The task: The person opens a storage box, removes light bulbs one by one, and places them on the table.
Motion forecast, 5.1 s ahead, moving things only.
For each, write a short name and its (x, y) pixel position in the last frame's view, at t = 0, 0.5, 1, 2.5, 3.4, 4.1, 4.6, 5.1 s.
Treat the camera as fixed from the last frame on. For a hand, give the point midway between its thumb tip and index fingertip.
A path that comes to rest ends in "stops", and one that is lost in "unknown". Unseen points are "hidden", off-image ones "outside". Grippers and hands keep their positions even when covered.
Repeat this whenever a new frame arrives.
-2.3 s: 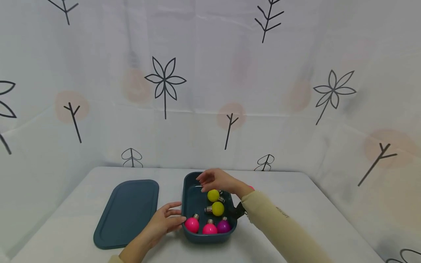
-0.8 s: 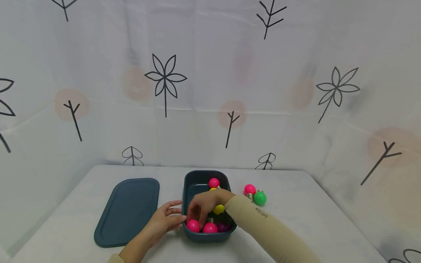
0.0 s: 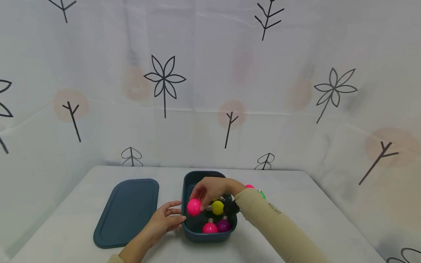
pink light bulb: (194, 207) (203, 196) (216, 188) (254, 182) (269, 190) (267, 195) stops
right hand: (201, 207) (210, 196) (223, 189) (262, 184) (277, 192) (276, 196) (276, 196) (277, 191)

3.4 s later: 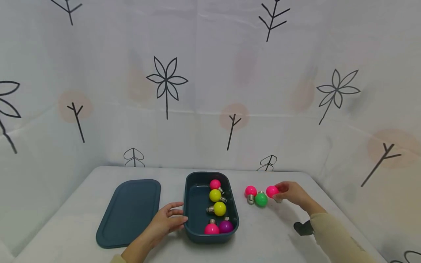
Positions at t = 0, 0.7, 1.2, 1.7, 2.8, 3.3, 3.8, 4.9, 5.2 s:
yellow light bulb: (215, 196) (215, 196) (215, 196) (215, 196) (215, 196) (215, 196) (215, 196) (208, 199) (206, 202)
right hand: (281, 194) (279, 198) (279, 198) (280, 193) (253, 179) (238, 177) (224, 178) (212, 194) (211, 198)

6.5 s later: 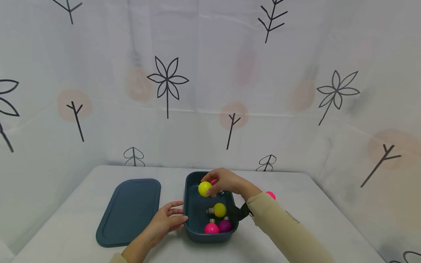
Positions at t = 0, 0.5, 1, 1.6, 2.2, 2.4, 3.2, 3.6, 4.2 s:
yellow light bulb: (205, 189) (222, 186) (240, 186) (252, 199) (253, 207) (252, 207) (251, 208) (251, 206) (251, 204)
right hand: (210, 189) (227, 185) (245, 187) (259, 199) (258, 207) (258, 207) (256, 207) (258, 205) (261, 199)

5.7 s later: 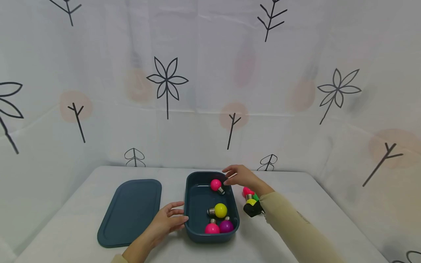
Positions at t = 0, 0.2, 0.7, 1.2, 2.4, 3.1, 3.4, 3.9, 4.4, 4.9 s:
pink light bulb: (216, 185) (216, 185) (215, 185) (210, 187) (203, 185) (209, 184) (218, 184) (234, 183) (252, 188) (265, 197)
right hand: (229, 177) (225, 177) (220, 179) (215, 184) (210, 186) (215, 184) (224, 184) (241, 184) (259, 189) (271, 199)

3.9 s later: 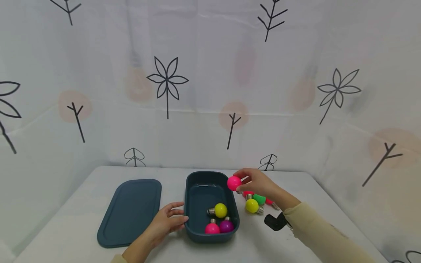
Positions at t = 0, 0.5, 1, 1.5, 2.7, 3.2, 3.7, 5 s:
pink light bulb: (234, 183) (252, 188) (265, 197) (268, 206) (268, 208) stops
right hand: (241, 184) (259, 189) (272, 199) (276, 207) (277, 207) (273, 200) (260, 193) (224, 190)

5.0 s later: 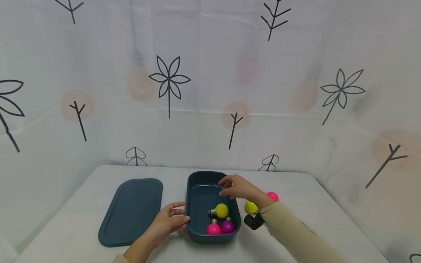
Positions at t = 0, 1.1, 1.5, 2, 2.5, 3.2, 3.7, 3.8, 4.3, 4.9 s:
yellow light bulb: (222, 210) (210, 208) (209, 203) (209, 197) (219, 196) (243, 198) (256, 205) (257, 208) (259, 215) (259, 220)
right hand: (225, 190) (215, 208) (214, 204) (215, 197) (225, 197) (249, 199) (263, 207) (264, 209) (266, 216) (265, 221)

